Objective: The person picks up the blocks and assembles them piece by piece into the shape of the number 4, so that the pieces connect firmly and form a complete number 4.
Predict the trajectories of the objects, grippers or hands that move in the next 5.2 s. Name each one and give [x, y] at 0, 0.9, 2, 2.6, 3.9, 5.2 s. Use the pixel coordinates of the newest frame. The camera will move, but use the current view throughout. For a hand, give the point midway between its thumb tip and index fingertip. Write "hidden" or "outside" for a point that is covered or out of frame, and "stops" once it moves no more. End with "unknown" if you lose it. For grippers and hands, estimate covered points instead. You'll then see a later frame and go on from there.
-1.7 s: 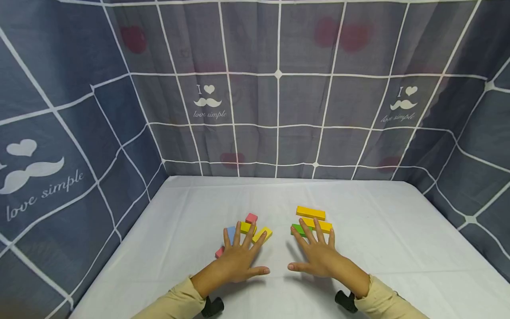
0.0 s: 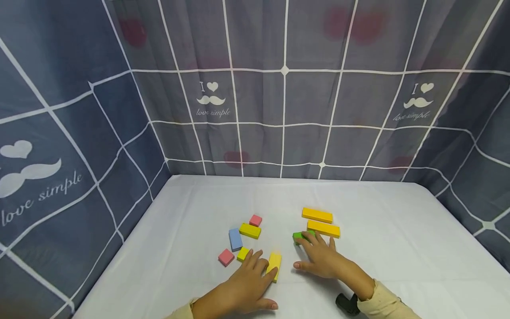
pale yellow rectangular block: [274, 266] [278, 278] [279, 280] [281, 301] [283, 311] [284, 309]
green rectangular block: [302, 237] [287, 245] [281, 254] [282, 271] [282, 277] [282, 281]
left hand: [277, 292] [281, 311] [282, 310] outside outside outside
right hand: [293, 254] [284, 271] [283, 282] [285, 298] [287, 302] [254, 267]

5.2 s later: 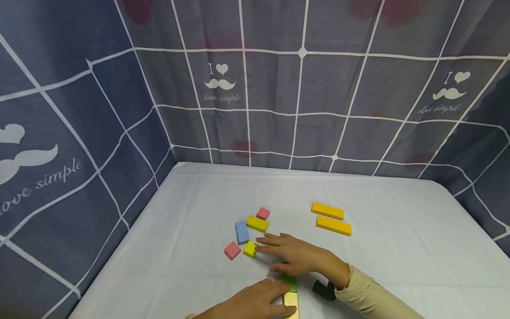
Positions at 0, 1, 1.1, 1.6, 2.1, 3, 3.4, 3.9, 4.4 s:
small yellow square block: [251, 249] [280, 246] [281, 247] [285, 250] [286, 255] stops
left hand: outside outside outside outside outside outside outside [296, 311] [294, 305]
right hand: [262, 264] [281, 264] [285, 262] [296, 258] [293, 264] stops

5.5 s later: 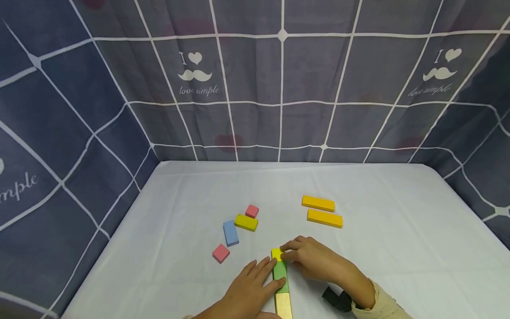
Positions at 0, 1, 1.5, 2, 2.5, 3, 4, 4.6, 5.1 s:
bright yellow rectangular block: [246, 222] [246, 222] [246, 222] [254, 225] [284, 234] [296, 244] [295, 249] [291, 253] [291, 254]
right hand: [285, 265] [283, 265] [264, 239] [263, 238] [290, 244] [302, 256] [292, 271] [291, 275] [291, 277]

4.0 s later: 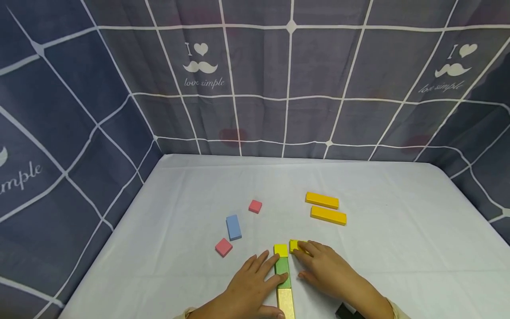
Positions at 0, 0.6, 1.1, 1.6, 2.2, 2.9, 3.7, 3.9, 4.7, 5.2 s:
long orange-yellow block: [328, 215] [328, 215] [328, 215] [328, 215] [328, 215] [328, 215] [327, 213] [324, 212] [291, 222] [287, 225]
right hand: [295, 267] [293, 271] [293, 273] [293, 274] [292, 273] [295, 265] [313, 226] [308, 227] [287, 240] [285, 246]

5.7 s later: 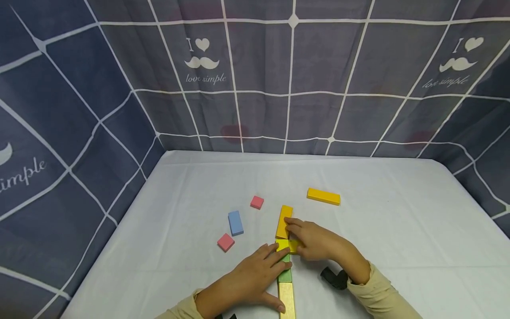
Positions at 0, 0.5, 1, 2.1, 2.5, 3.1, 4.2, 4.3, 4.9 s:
right hand: [292, 239] [284, 243] [285, 244] [284, 261] [281, 263] unknown

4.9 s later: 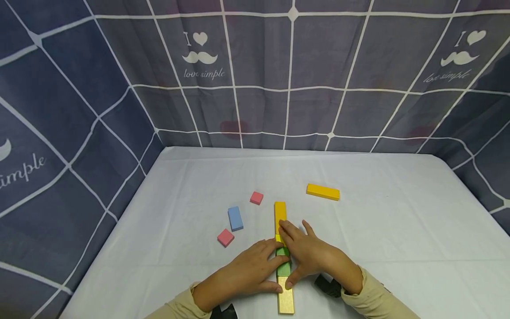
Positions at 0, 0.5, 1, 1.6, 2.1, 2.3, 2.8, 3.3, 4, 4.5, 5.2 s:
blue rectangular block: [235, 219] [235, 219] [235, 219] [236, 218] [259, 236] [259, 237] [262, 238] [266, 240] [269, 241] [268, 242] [263, 241]
left hand: [286, 278] [284, 276] [269, 262] [240, 234] [255, 250] [257, 248] [258, 249] [260, 250] [264, 257] [267, 259] [228, 243]

